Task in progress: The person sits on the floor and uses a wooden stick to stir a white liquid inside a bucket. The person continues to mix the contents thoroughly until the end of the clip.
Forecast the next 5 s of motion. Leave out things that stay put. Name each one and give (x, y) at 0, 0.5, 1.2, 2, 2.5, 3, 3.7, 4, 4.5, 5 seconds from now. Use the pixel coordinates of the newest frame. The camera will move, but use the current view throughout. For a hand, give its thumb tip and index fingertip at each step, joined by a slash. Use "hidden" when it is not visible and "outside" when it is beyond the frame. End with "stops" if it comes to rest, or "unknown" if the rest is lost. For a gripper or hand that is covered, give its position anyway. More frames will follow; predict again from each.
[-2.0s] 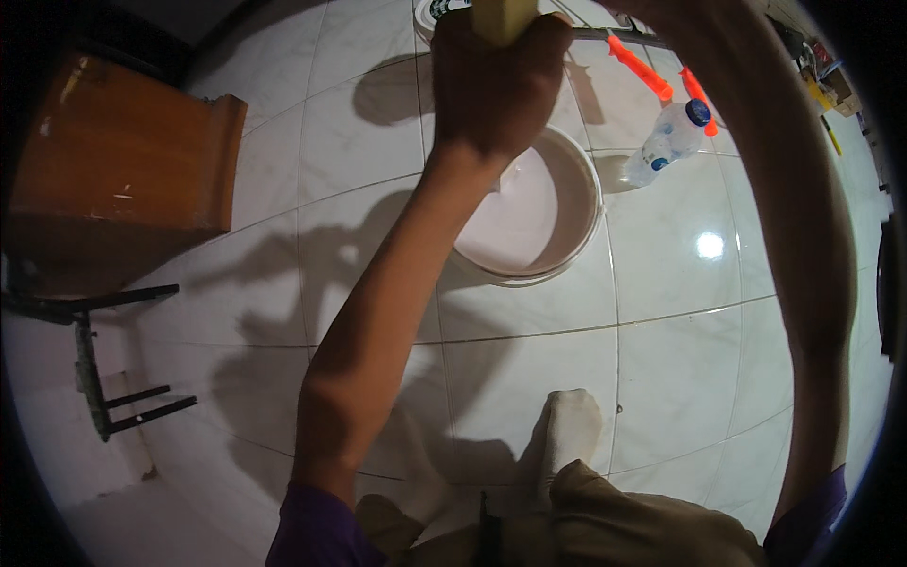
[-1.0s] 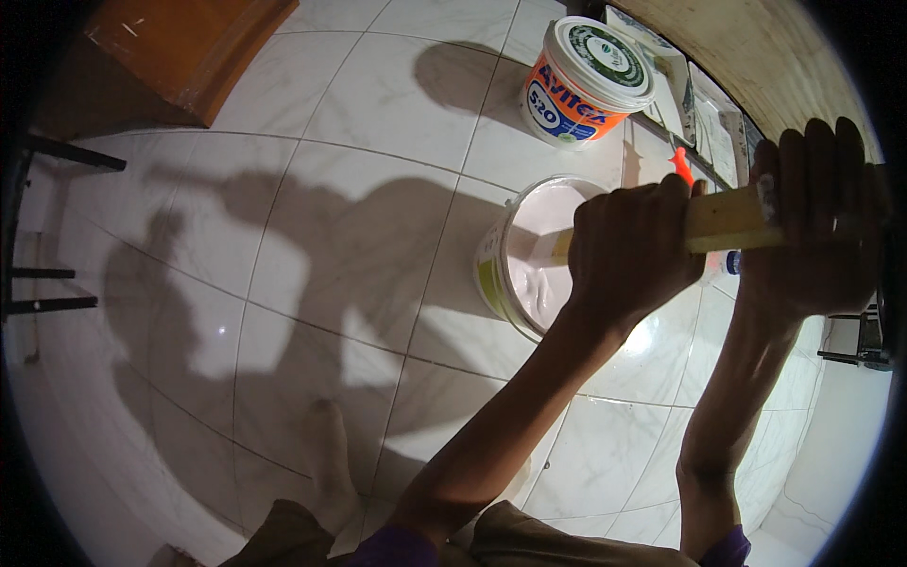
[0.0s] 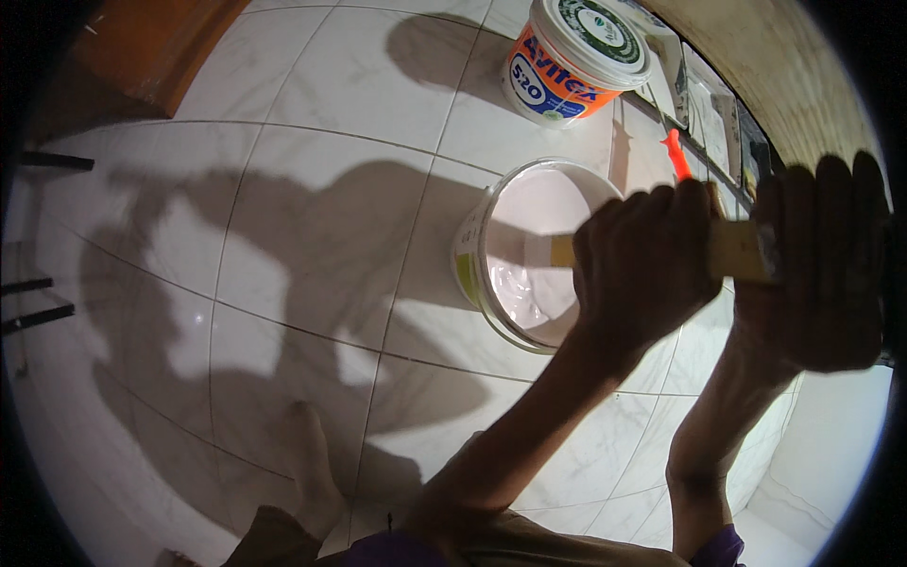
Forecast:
wooden stirring stick: (728, 249) (752, 294) (754, 254) (763, 278) (739, 216) (757, 306) (770, 277) (756, 304) (766, 247) (739, 210)
left hand: (706, 209)/(689, 222) (739, 298)/(731, 254) (743, 260)/(730, 231) (748, 287)/(735, 256) (722, 225)/(696, 207) (741, 308)/(725, 284) (746, 291)/(732, 261) (728, 313)/(711, 282) (745, 266)/(730, 235) (717, 232)/(693, 204)
right hand: (786, 292)/(800, 270) (792, 291)/(791, 275) (846, 243)/(853, 246) (859, 263)/(861, 259) (806, 197)/(814, 187) (871, 291)/(853, 211) (859, 284)/(852, 234) (822, 265)/(831, 237) (870, 237)/(851, 166) (863, 184)/(827, 110)

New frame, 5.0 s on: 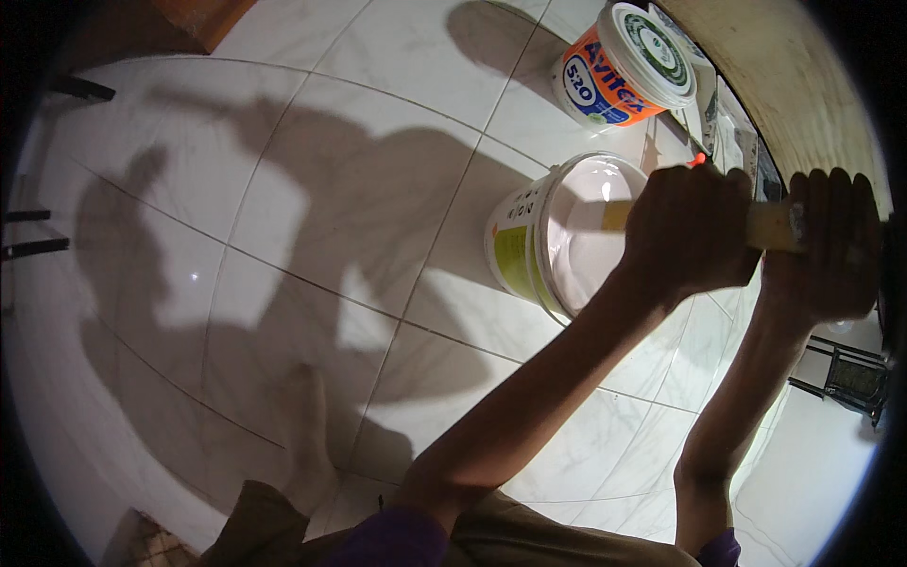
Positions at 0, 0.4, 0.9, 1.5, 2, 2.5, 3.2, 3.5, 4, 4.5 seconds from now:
wooden stirring stick: (764, 225) (784, 296) (767, 225) (761, 263) (787, 280) (763, 214) (745, 186) (767, 230) (749, 188) (756, 323)
left hand: (742, 242)/(725, 215) (761, 304)/(752, 280) (749, 241)/(734, 213) (741, 265)/(720, 242) (766, 290)/(753, 263) (746, 233)/(735, 205) (727, 197)/(716, 185) (755, 236)/(746, 227) (733, 199)/(722, 186) (743, 314)/(733, 288)
right hand: (868, 220)/(846, 157) (865, 305)/(855, 258) (869, 248)/(851, 217) (868, 245)/(857, 256) (866, 287)/(861, 249) (862, 222)/(858, 255) unknown

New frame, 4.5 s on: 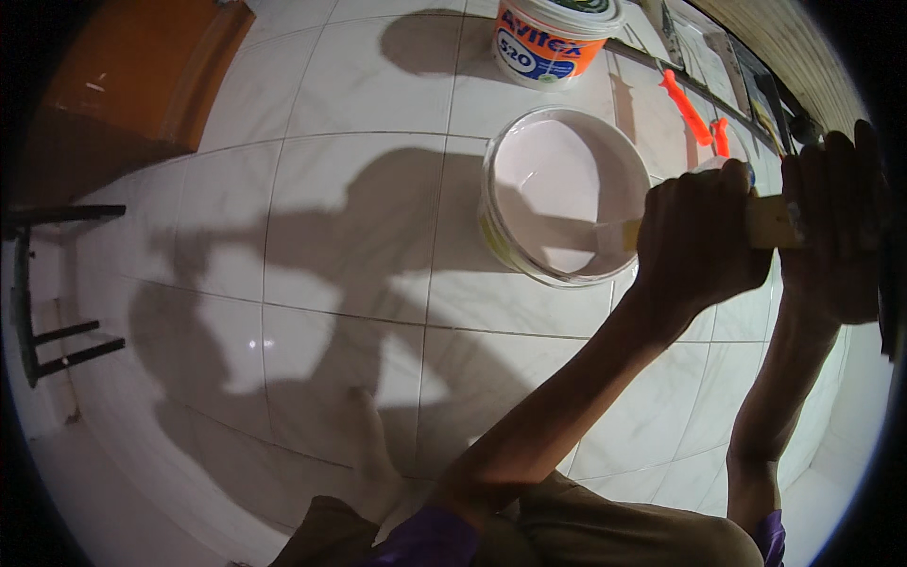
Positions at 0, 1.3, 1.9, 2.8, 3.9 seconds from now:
wooden stirring stick: (762, 223) (727, 79) (700, 83) (752, 132) (734, 119)
left hand: (752, 218)/(730, 192) (734, 111)/(707, 88) (711, 115)/(686, 90) (747, 149)/(725, 130) (725, 147)/(699, 122)

